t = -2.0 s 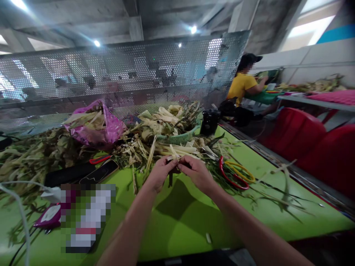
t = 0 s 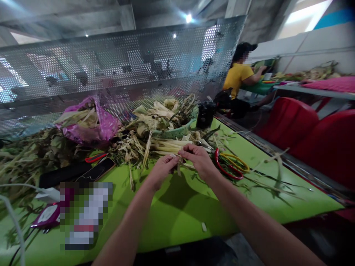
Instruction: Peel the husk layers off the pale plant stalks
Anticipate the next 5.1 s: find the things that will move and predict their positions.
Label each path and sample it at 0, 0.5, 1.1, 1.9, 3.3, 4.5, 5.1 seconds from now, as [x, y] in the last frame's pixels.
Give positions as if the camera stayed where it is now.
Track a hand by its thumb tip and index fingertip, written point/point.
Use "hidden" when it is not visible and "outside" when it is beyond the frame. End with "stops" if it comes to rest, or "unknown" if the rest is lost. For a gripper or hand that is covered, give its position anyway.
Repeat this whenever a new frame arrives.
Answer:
short pale stalk piece with husk strips: [179, 159] [172, 152] [172, 155] [179, 158] [173, 153] [175, 159] [172, 155]
left hand: [181, 157]/[179, 166] [171, 150]/[175, 151] [171, 151]/[172, 154] [183, 159]/[180, 167] [173, 151]/[177, 151] [174, 153]/[175, 163] [173, 152]/[174, 153]
right hand: [179, 151]/[183, 155] [180, 149]/[180, 154] [178, 156]/[182, 161] [180, 152]/[183, 154] [175, 155]/[179, 146] [179, 155]/[182, 156] [179, 154]/[179, 149]

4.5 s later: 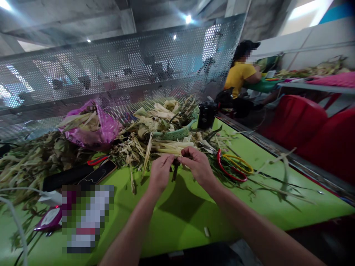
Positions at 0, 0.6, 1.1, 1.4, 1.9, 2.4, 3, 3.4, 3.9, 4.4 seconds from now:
short pale stalk piece with husk strips: [176, 161] [172, 157] [174, 158] [173, 158] [173, 156] [169, 159] [169, 162] [177, 155] [177, 157] [180, 156]
left hand: [174, 155]/[176, 165] [173, 155]/[174, 155] [175, 156]/[177, 154] [174, 155]/[178, 151] [175, 157]/[180, 153] [170, 154]/[168, 157] [174, 157]/[171, 158] [177, 156]/[178, 157] [179, 161]/[177, 160] [183, 163]/[179, 159]
right hand: [179, 158]/[183, 159] [179, 157]/[179, 151] [178, 156]/[181, 161] [179, 154]/[182, 160] [180, 155]/[179, 153] [178, 161]/[177, 158] [174, 162]/[174, 164] [181, 155]/[183, 158] [178, 158]/[178, 155] [182, 154]/[185, 155]

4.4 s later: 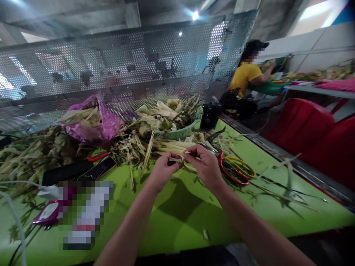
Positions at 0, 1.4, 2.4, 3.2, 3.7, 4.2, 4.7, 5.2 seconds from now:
short pale stalk piece with husk strips: [182, 157] [184, 157] [176, 156] [172, 156] [174, 156] [173, 156] [178, 156] [179, 156]
left hand: [185, 163]/[180, 160] [186, 169]/[184, 161] [174, 155]/[171, 154] [170, 153]/[166, 155] [174, 154]/[173, 153] [173, 153]/[173, 152] [179, 158]/[181, 160] [179, 161]/[181, 163]
right hand: [184, 154]/[187, 155] [192, 149]/[194, 150] [179, 158]/[181, 153] [174, 162]/[177, 162] [174, 160]/[174, 162] [177, 156]/[175, 158] [180, 155]/[181, 154] [180, 157]/[180, 153]

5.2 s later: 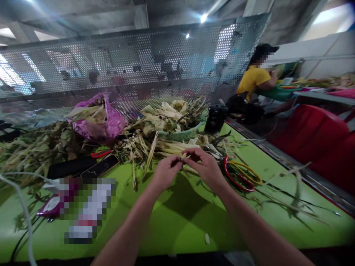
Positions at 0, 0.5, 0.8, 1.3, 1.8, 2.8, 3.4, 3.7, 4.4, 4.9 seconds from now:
short pale stalk piece with husk strips: [183, 158] [186, 159] [184, 158] [182, 159] [181, 170] hidden hidden hidden hidden hidden
long pale husk strip: [153, 149] [153, 149] [153, 149] [153, 149] [153, 149] [158, 136] [186, 139] [187, 140] [183, 143] [178, 145]
left hand: [183, 162]/[185, 165] [185, 166]/[184, 166] [184, 164]/[182, 166] [181, 164]/[181, 161] [175, 161]/[174, 162] [157, 147]/[155, 146] [188, 141]/[186, 145] [189, 144]/[188, 146] [178, 149]/[178, 149] [169, 145]/[166, 143]
right hand: [184, 159]/[184, 154] [188, 157]/[189, 156] [185, 158]/[186, 155] [182, 158]/[185, 159] [186, 164]/[190, 167] [177, 138]/[174, 138] [187, 132]/[188, 134] [188, 132]/[189, 134] [188, 136]/[189, 136] [188, 148]/[189, 149]

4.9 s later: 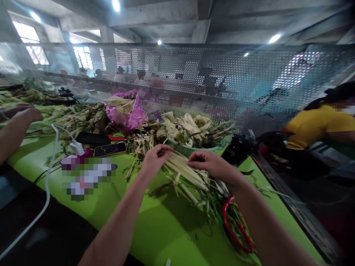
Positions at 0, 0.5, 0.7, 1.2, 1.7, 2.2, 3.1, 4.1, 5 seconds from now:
long pale husk strip: [180, 157] [168, 146] [161, 145] [156, 147] [158, 155] [168, 156] [166, 152] [162, 155] [166, 154]
left hand: [171, 153]/[170, 150] [177, 155]/[176, 157] [170, 152]/[169, 154] [171, 152]/[169, 153] [174, 158]/[173, 157] [174, 154]/[170, 160] [176, 156]/[174, 160] [174, 157]/[174, 159] [179, 158]/[178, 162]
right hand: [188, 164]/[190, 165] [178, 157]/[179, 157] [175, 162]/[176, 159] [177, 163]/[176, 159] [174, 165]/[175, 163] [173, 164]/[177, 165] [174, 166]/[178, 161] [175, 162]/[175, 158] [176, 160]/[180, 160]

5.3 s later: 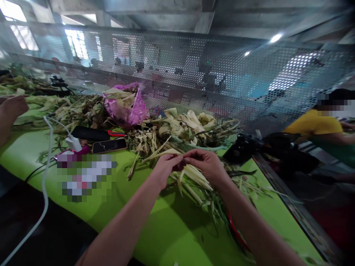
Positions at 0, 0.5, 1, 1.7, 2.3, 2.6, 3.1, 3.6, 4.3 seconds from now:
long pale husk strip: [172, 152] [172, 151] [188, 154] [183, 157] [186, 155] [185, 157] [187, 161] [189, 161] [176, 155]
scissors with red and yellow handles: [232, 223] [232, 223] [232, 223] [237, 214] [243, 206] [220, 198] [217, 199] [248, 218] hidden
left hand: [186, 157]/[185, 160] [184, 156]/[183, 157] [191, 158]/[189, 156] [188, 157]/[185, 158] [188, 159]/[186, 158] [188, 160]/[187, 160] [194, 166]/[191, 166] [192, 166]/[193, 161] [183, 155]/[184, 147]
right hand: [184, 159]/[184, 158] [185, 159]/[187, 158] [196, 156]/[192, 154] [247, 221]/[245, 209] [232, 207]/[231, 183] [211, 204]/[211, 179] [206, 200]/[206, 186] [247, 220]/[247, 205] [201, 166]/[202, 169]

